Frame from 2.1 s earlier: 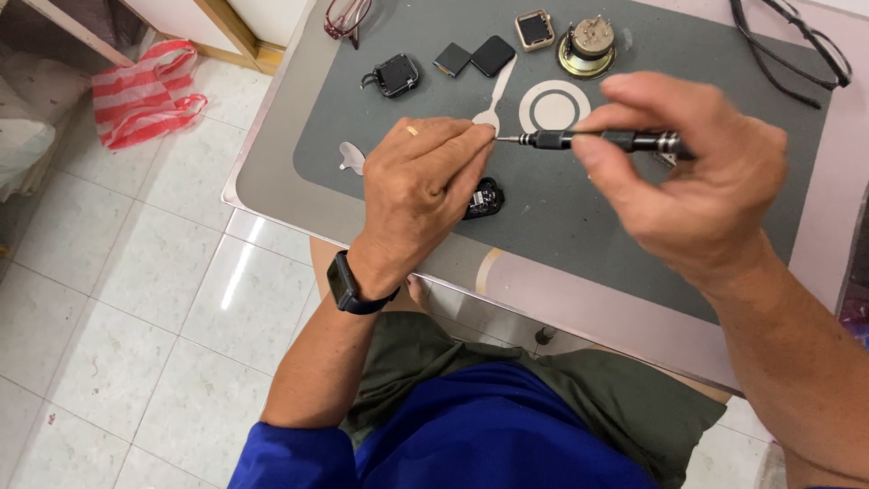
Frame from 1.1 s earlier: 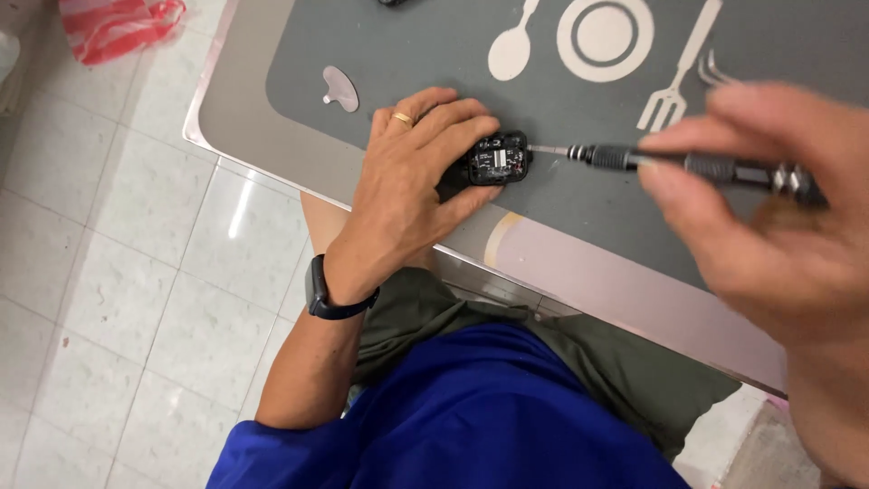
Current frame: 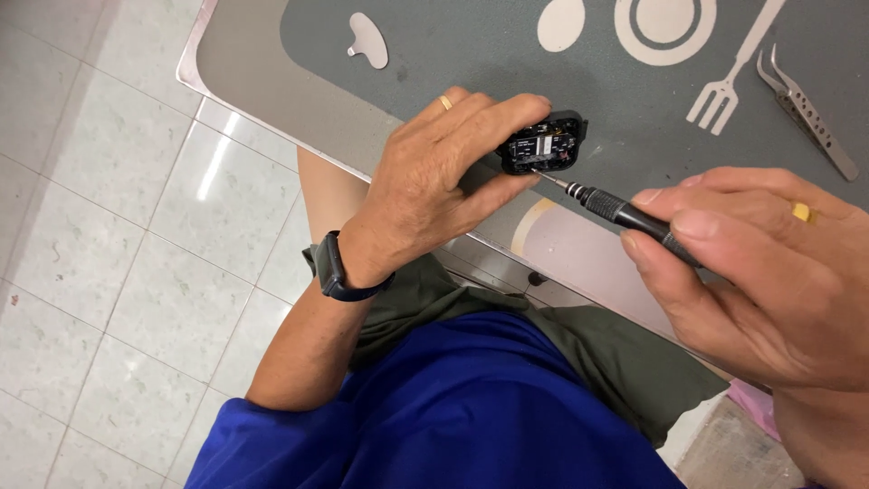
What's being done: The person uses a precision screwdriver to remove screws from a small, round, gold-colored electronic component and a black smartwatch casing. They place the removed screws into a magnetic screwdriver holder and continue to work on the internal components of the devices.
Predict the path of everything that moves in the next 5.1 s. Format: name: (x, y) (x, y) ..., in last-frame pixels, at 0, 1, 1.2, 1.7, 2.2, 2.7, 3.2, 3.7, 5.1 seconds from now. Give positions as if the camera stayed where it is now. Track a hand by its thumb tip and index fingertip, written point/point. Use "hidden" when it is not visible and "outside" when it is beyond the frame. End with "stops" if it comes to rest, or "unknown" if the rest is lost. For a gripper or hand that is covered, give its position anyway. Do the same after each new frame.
black precision screwdriver: (645, 224) (615, 212) (616, 214) (611, 213) (610, 215) (602, 217) (600, 215) (592, 217) (588, 210)
right hand: (636, 235)/(683, 210) (606, 198)/(624, 219) (610, 199)/(624, 222) (602, 206)/(617, 214) (599, 208)/(627, 219) (590, 213)/(616, 205) (587, 224)/(606, 215) (589, 226)/(604, 209) (589, 210)/(585, 200)

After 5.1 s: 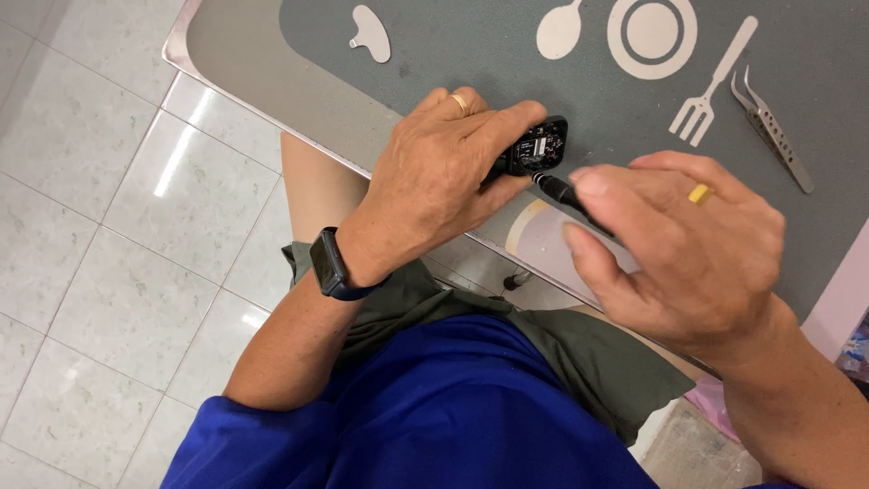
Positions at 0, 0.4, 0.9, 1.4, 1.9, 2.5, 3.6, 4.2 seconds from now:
black precision screwdriver: (588, 208) (584, 208) (596, 220) (586, 217) (588, 213) (578, 215) (575, 224) (589, 223)
right hand: (589, 209)/(586, 198) (570, 208)/(585, 191) (556, 236)/(617, 219) (583, 222)/(594, 230) (576, 217)/(586, 203) (584, 215)/(584, 206) (587, 240)/(594, 228) (594, 229)/(617, 212)

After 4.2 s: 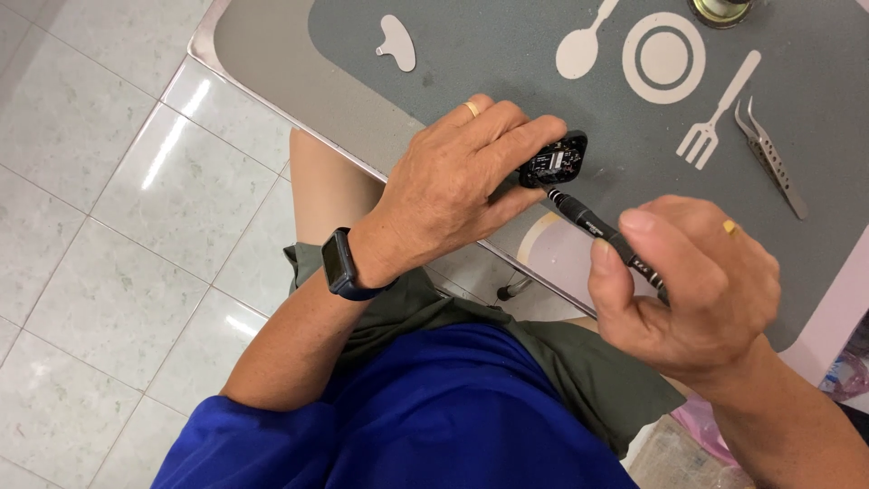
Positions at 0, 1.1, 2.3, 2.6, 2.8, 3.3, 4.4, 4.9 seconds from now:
right hand: (610, 242)/(635, 226) (615, 240)/(633, 225) (620, 236)/(641, 222) (615, 239)/(637, 222) (621, 242)/(653, 224) (623, 234)/(640, 220) (622, 239)/(651, 209) (608, 241)/(631, 242)

